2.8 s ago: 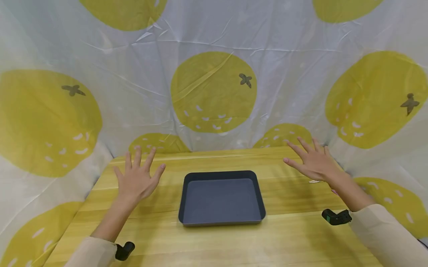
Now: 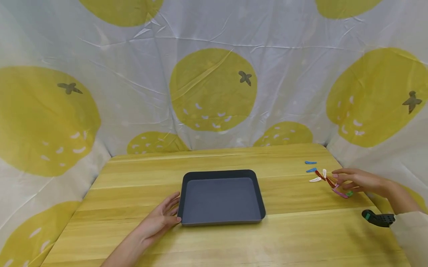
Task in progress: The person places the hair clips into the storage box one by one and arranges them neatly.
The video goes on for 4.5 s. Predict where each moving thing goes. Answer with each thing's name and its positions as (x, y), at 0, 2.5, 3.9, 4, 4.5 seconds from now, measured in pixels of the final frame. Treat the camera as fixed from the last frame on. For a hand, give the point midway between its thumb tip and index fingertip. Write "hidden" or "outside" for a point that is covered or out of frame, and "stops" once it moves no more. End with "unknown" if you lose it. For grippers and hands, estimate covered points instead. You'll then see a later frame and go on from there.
green hair clip: (350, 194) (344, 182) (287, 163) (284, 163) (266, 164)
right hand: (332, 177) (338, 180) (281, 163) (279, 163) (261, 163)

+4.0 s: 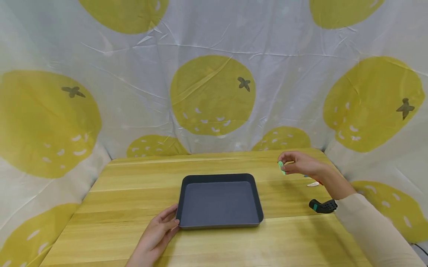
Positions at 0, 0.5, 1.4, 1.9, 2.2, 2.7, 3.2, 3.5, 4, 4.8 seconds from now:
green hair clip: (282, 167) (264, 167) (228, 174) (211, 179) (204, 180) (195, 187) (187, 194) stops
right hand: (277, 167) (259, 167) (221, 172) (205, 177) (198, 178) (188, 185) (182, 192) stops

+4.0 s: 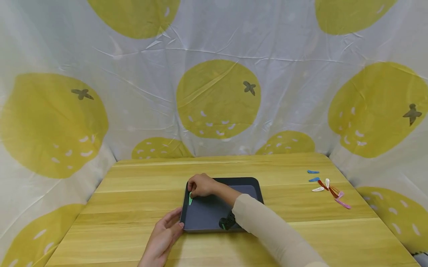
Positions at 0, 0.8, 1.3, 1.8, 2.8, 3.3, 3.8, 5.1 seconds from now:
right hand: (185, 195) (187, 195) (193, 194) (205, 190) (229, 183) (240, 180) (256, 177) (301, 172)

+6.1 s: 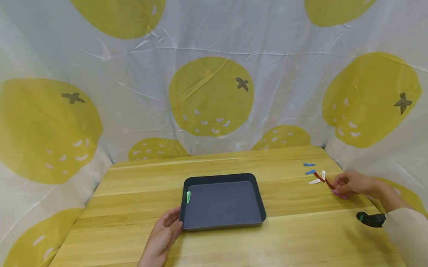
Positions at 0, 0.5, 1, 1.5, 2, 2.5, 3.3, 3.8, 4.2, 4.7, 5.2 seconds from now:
bright pink hair clip: (340, 195) (336, 193) (331, 191) (313, 181) (297, 178) (280, 177) (260, 175) (247, 175) (236, 178) (225, 180) (213, 183)
right hand: (331, 191) (334, 196) (328, 193) (308, 182) (292, 179) (276, 178) (255, 175) (243, 176) (231, 178) (219, 180) (207, 183)

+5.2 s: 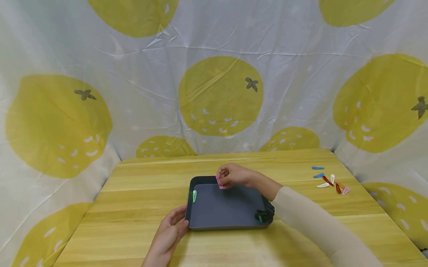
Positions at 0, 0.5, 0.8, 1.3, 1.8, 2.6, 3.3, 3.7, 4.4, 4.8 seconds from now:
bright pink hair clip: (219, 182) (209, 190) (204, 193) (199, 195) stops
right hand: (214, 183) (202, 189) (199, 193) (195, 197) (195, 196) (196, 199) (192, 195) (193, 194) (206, 188) (213, 187)

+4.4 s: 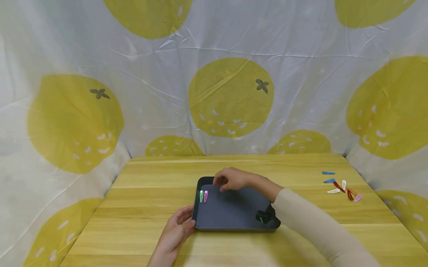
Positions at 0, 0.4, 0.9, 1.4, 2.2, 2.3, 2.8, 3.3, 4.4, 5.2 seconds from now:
right hand: (213, 189) (220, 188) (229, 187) (235, 186) (244, 185) (245, 185) (251, 184) (257, 182) (282, 175) (317, 176)

